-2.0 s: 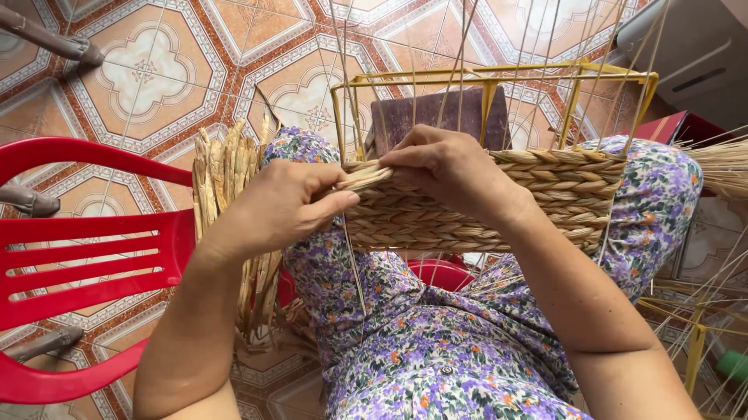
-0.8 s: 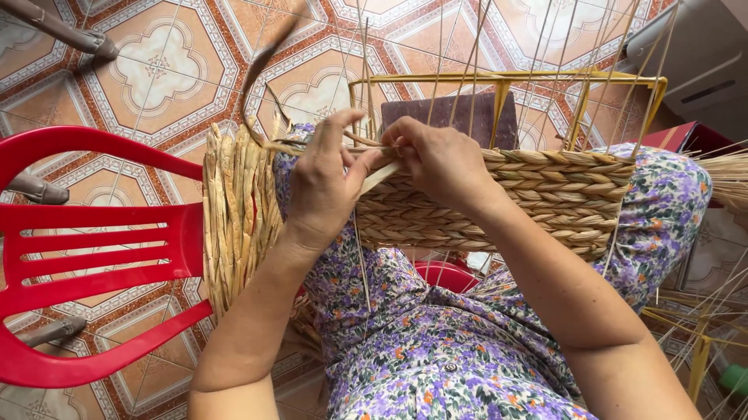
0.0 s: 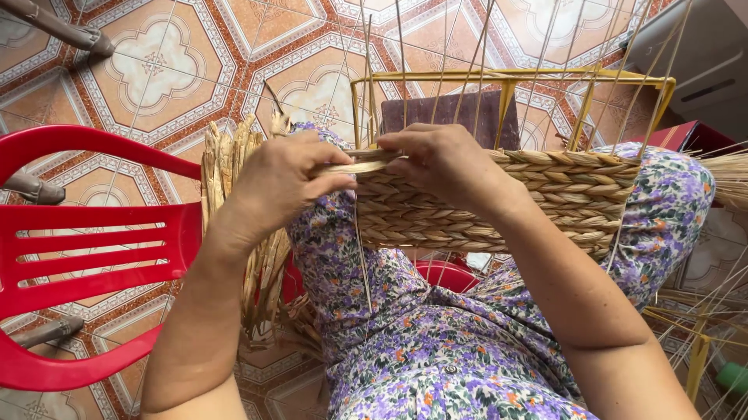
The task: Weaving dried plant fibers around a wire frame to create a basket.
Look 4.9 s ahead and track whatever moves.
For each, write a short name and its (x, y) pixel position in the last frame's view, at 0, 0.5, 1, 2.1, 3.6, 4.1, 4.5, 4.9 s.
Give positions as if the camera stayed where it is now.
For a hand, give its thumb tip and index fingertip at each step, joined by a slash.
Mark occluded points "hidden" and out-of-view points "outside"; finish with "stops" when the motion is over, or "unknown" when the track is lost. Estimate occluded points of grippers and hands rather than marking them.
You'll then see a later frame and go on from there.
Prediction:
short dried fiber strands: (362, 161) (348, 109) (337, 112) (346, 162) (359, 101) (358, 111) (336, 112) (337, 108)
left hand: (352, 187)/(347, 164) (370, 144)/(367, 133) (316, 114)/(338, 113) (349, 166)/(335, 160) (351, 149)/(322, 109) (352, 120)/(352, 96) (324, 130)/(331, 126) (294, 120)/(310, 125)
right hand: (389, 164)/(380, 141) (383, 145)/(387, 133) (379, 133)/(385, 136) (360, 163)/(358, 152) (379, 130)/(390, 108) (366, 134)/(369, 139) (369, 130)/(361, 116) (407, 119)/(393, 108)

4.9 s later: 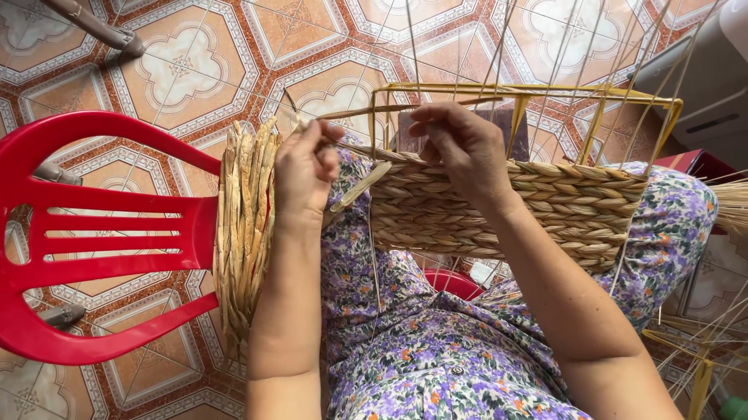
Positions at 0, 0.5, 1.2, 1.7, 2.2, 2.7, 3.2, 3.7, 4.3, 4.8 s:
short dried fiber strands: (362, 113) (351, 155) (306, 143) (311, 125) (310, 122) (307, 128) (336, 141) (342, 147) (415, 196) (442, 202)
left hand: (320, 122)/(334, 128) (276, 131)/(292, 135) (266, 163)/(248, 153) (378, 186)/(380, 183) (369, 150)/(363, 147) (369, 149)/(369, 159) (380, 149)/(393, 149) (371, 152)/(380, 139) (378, 148)/(389, 134) (391, 149)/(405, 133)
right hand: (429, 127)/(416, 116) (398, 139)/(391, 132) (360, 159)/(375, 147) (354, 128)/(364, 133) (349, 124)/(359, 127) (351, 141)/(361, 143) (407, 132)/(415, 135) (410, 169)/(423, 167) (479, 278)/(461, 258) (425, 172)/(415, 142)

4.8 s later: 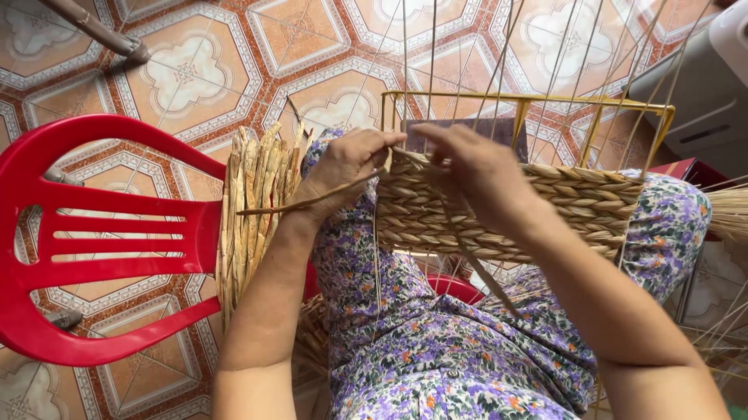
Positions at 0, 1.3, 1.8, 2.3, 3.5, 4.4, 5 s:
short dried fiber strands: (438, 204) (412, 170) (420, 189) (424, 189) stops
long dried fiber strand: hidden hidden hidden hidden hidden (262, 203) (431, 202)
left hand: (387, 151)/(401, 136) (396, 140)/(399, 137) (404, 147)/(412, 142) (401, 136)/(411, 138) (217, 225)/(221, 232) (243, 205)/(244, 212) (255, 190)/(245, 186)
right hand: (419, 173)/(410, 144) (437, 125)/(430, 124) (438, 157)/(443, 127) (462, 166)/(456, 161) (633, 175)/(626, 176) (423, 199)/(413, 183) (548, 142)/(545, 131)

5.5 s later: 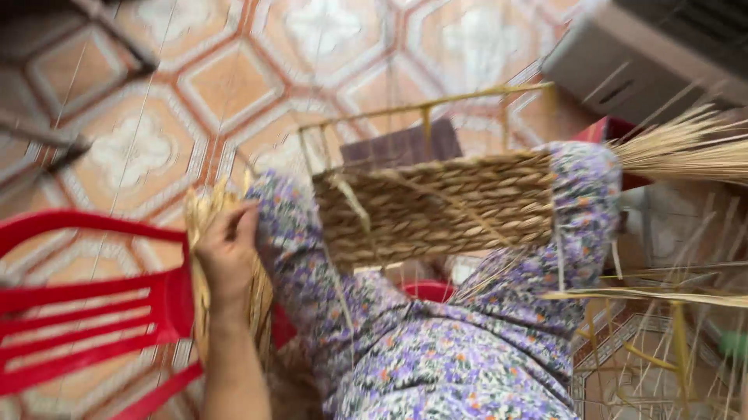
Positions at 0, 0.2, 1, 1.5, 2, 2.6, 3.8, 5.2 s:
short dried fiber strands: (356, 208) (356, 208) (350, 228) (348, 212) hidden hidden hidden hidden
long dried fiber strand: (393, 226) (409, 221) (467, 203) (466, 213) (441, 104) (436, 254) (480, 176) (412, 182)
left hand: (252, 216)/(252, 208) (308, 197)/(306, 188) (328, 199)/(323, 197) (330, 178)/(324, 170) (337, 182)/(342, 174) (351, 180)/(358, 177) (366, 179)/(364, 179) (334, 158)/(340, 152)

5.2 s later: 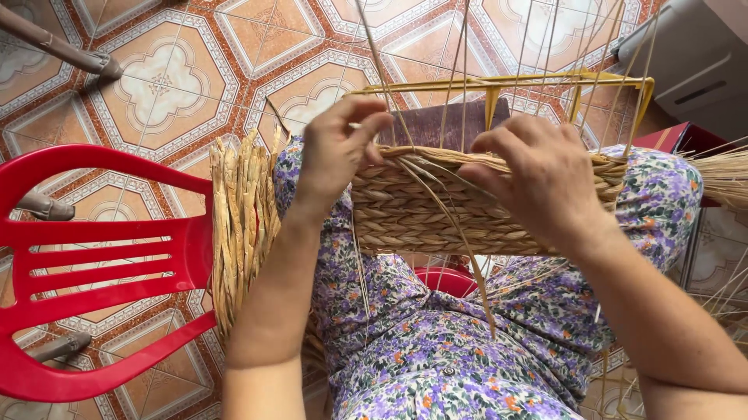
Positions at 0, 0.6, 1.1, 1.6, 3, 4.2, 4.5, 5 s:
long dried fiber strand: (467, 160) (454, 153) (508, 202) (524, 215) (577, 120) (531, 166) (620, 202) (631, 208)
left hand: (385, 119)/(391, 113) (439, 152)/(441, 149) (423, 144)/(422, 137) (440, 146)/(446, 138) (444, 144)/(448, 142) (428, 132)/(429, 123) (466, 158)/(471, 127) (481, 158)/(475, 150)
right hand: (460, 180)/(478, 156) (458, 151)/(456, 142) (454, 121)/(453, 113) (462, 152)/(473, 136) (487, 124)/(491, 92) (508, 187)/(526, 168) (505, 186)/(516, 176) (488, 141)/(501, 134)

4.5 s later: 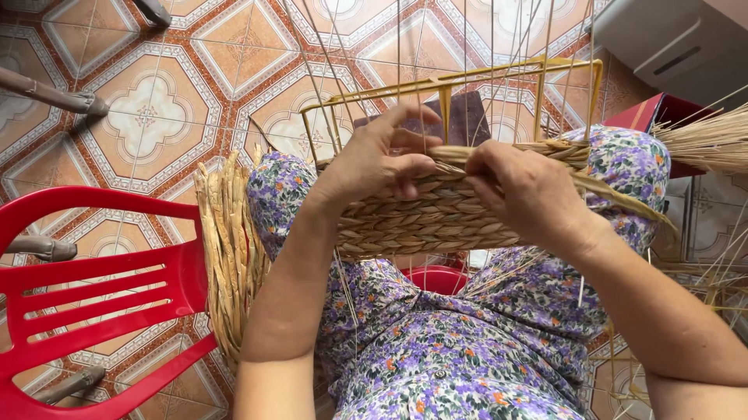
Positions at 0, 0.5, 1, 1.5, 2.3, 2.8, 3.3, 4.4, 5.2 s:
woven basket on yellow wire frame: (453, 187) (459, 184) (458, 183) (458, 184) (451, 187) (450, 190) (443, 184) (432, 191) (441, 210)
long dried fiber strand: (584, 183) (596, 188) (461, 162) (488, 182) (503, 202) stops
left hand: (429, 157)/(430, 125) (442, 155)/(436, 148) (445, 129)/(444, 122) (442, 139)/(445, 140) (313, 164)/(330, 157) (319, 177)/(333, 173) (322, 167)/(334, 163) (314, 170)/(327, 172) (309, 186)/(324, 185)
right hand: (470, 180)/(480, 168) (446, 138)/(457, 129) (467, 121)/(455, 110) (484, 134)/(475, 129) (593, 139)/(594, 134) (571, 140)/(566, 126) (570, 148)/(567, 135) (559, 155)/(547, 140) (589, 171)/(581, 147)

